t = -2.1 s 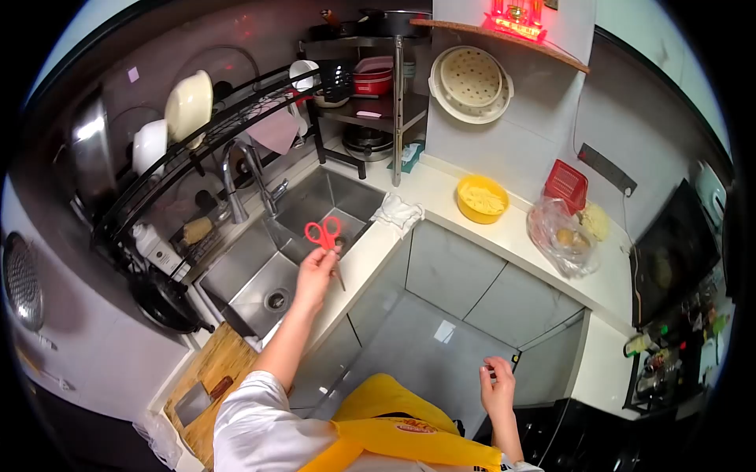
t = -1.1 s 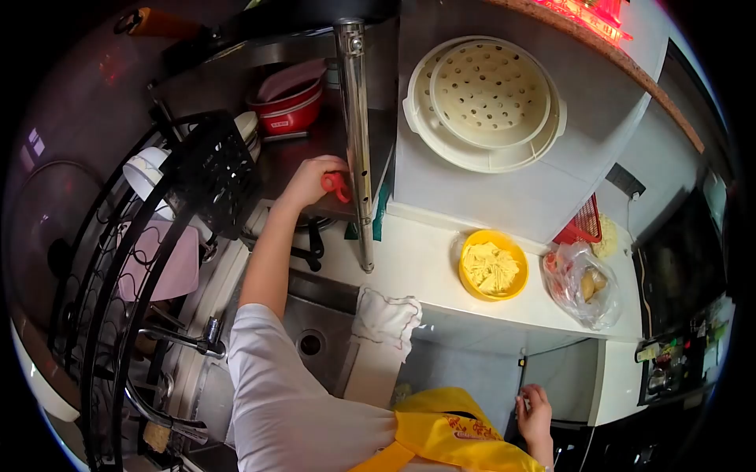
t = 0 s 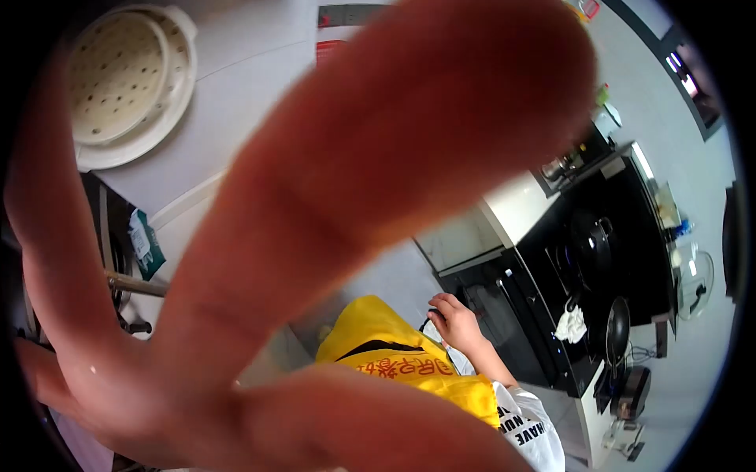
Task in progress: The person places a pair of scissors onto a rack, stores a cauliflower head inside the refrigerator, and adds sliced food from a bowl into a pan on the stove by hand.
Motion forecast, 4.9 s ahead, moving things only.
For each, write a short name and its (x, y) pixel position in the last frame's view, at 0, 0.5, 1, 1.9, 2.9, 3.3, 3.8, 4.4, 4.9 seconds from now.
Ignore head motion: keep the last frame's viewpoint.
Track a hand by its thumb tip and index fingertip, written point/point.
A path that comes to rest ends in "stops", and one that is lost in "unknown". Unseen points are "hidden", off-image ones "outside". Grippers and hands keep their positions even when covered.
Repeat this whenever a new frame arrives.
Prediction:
yellow bowl of potato slices: (260, 200) (260, 200) (261, 195) (520, 248) (533, 247) (537, 245) (533, 239) (530, 219) (527, 220)
right hand: (431, 315)/(434, 305) (430, 313)/(433, 303) (433, 322)/(436, 311) (528, 320)/(529, 316) (546, 239)/(548, 238) (549, 238)/(552, 238) (553, 242)/(551, 244) (551, 227)/(550, 231) (536, 251)/(533, 254)

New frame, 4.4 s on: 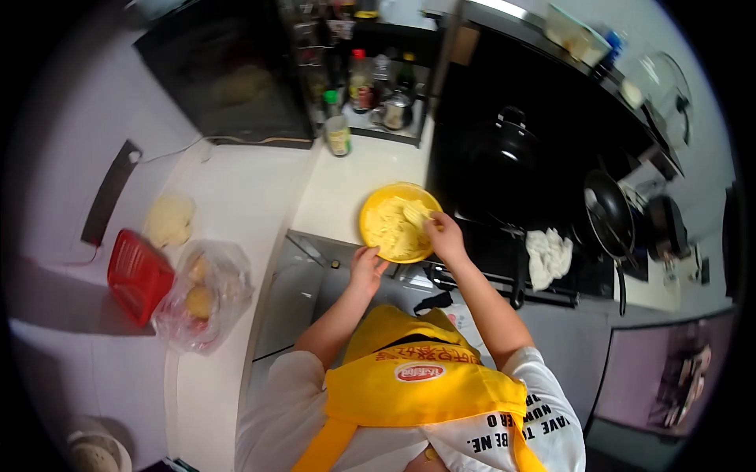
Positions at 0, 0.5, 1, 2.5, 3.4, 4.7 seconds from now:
cauliflower head: (170, 219) (170, 219) (170, 219) (170, 219) (169, 218) (173, 162)
clear plastic bag of potatoes: (203, 295) (203, 295) (203, 295) (196, 319) stops
left hand: (377, 246)/(373, 243) (234, 312)/(221, 313) (158, 338)/(148, 340) (177, 363)/(170, 372) (179, 221)/(170, 227) (154, 179)/(165, 161)
right hand: (427, 221)/(432, 220) (422, 279)/(423, 280) (339, 304)/(342, 299) (355, 311)/(356, 305) (392, 298)/(396, 294) (376, 296)/(383, 291)

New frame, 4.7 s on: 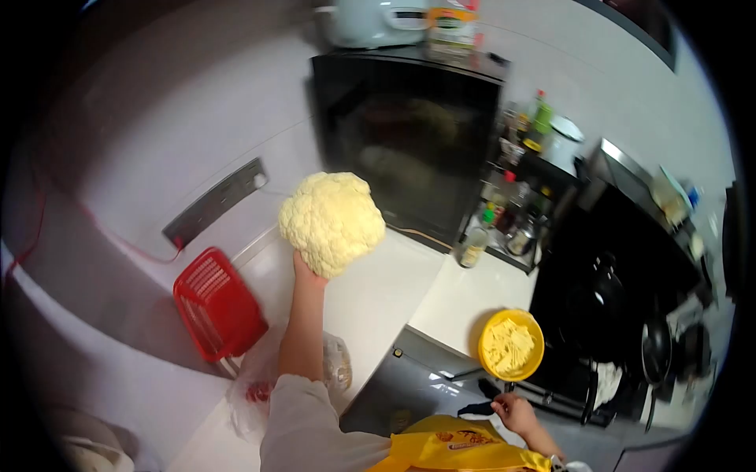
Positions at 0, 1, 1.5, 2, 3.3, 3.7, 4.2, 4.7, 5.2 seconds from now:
right hand: (493, 407)/(497, 403) outside unknown

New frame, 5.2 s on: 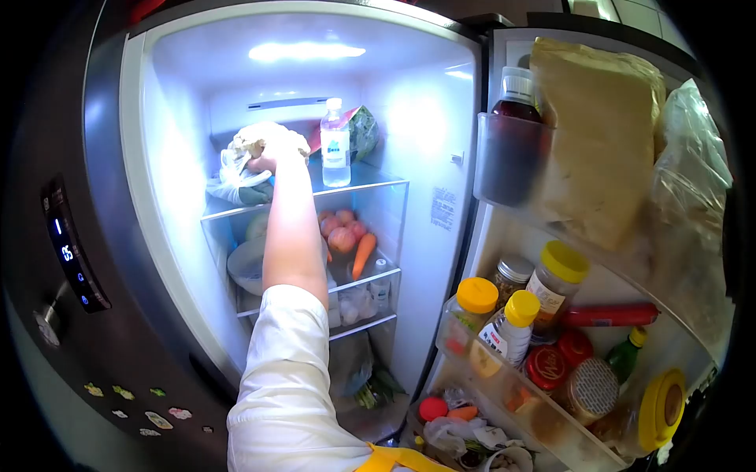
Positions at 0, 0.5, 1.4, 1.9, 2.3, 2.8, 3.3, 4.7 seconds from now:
cauliflower head: (269, 144) (271, 154) (280, 159) (280, 159) (280, 159) (280, 159) (280, 159) hidden
dark refrigerator door with red magnets: (579, 277) (575, 280) (561, 286) (560, 298) (562, 306) (566, 282) (531, 300) (414, 309)
small knotted white plastic bag: (234, 179) (234, 179) (232, 177) (234, 169) (220, 165) (227, 194) hidden hidden
left hand: (276, 142)/(263, 138) (293, 145)/(273, 140) (251, 163)/(253, 170) (236, 147)/(247, 161) (224, 138)/(223, 140) (370, 449)/(377, 446) outside outside
right hand: (557, 437)/(562, 430) (568, 434)/(570, 429) (577, 438)/(576, 435) (581, 448)/(580, 446) (585, 453)/(581, 452) (588, 460)/(582, 458) outside outside

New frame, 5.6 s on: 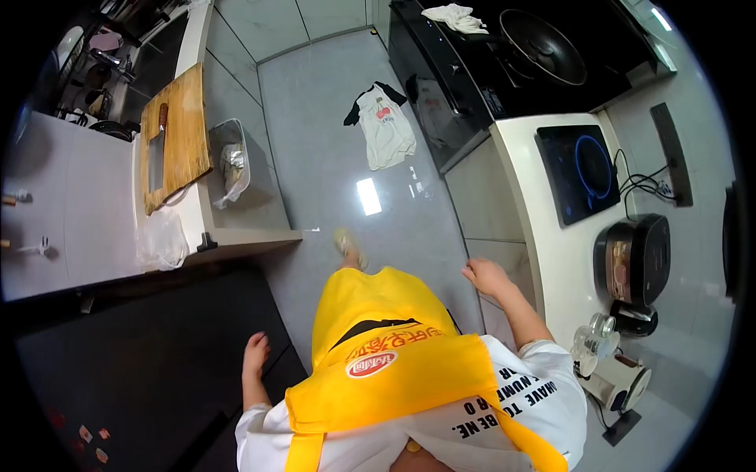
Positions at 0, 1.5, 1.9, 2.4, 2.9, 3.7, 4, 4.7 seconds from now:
left hand: (266, 338)/(265, 335) outside outside outside outside outside outside outside
right hand: (464, 271)/(470, 268) (412, 67)/(414, 70) (357, 74)/(362, 74) outside outside outside outside outside

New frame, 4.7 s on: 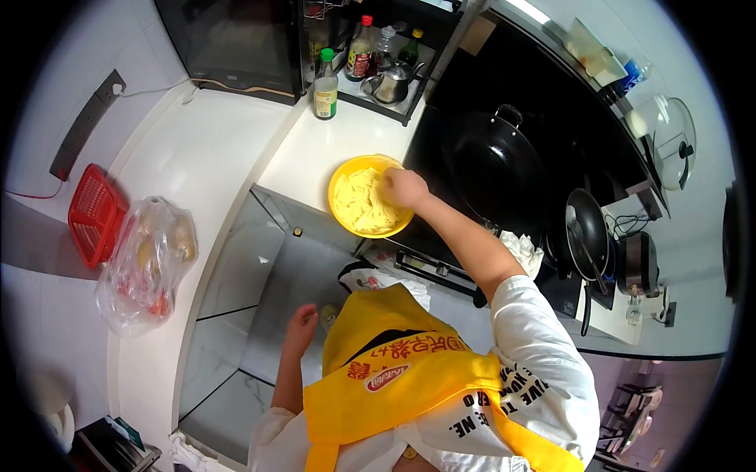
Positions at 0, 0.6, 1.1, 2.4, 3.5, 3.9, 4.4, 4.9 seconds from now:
yellow bowl of potato slices: (371, 197) (371, 197) (371, 197) (376, 209) (394, 211) (402, 215) (401, 219) (394, 225)
crinkle-cut potato slice: hidden hidden hidden (495, 182) (508, 194) stops
crinkle-cut potato slice: hidden hidden hidden hidden (378, 193) (476, 171) (487, 175) (487, 175)
left hand: (316, 315)/(313, 306) (308, 327)/(305, 318) (327, 311)/(323, 299) (372, 245)/(358, 230) (391, 256)/(375, 229) (399, 257)/(382, 232) (395, 269)/(373, 237) (383, 276)/(372, 243)
right hand: (385, 188)/(388, 187) (362, 183)/(362, 180) (361, 206)/(360, 201) (498, 179)/(502, 173) (389, 198)/(385, 187) (483, 175)/(483, 174) (449, 201)/(450, 192) (404, 262)/(385, 248)

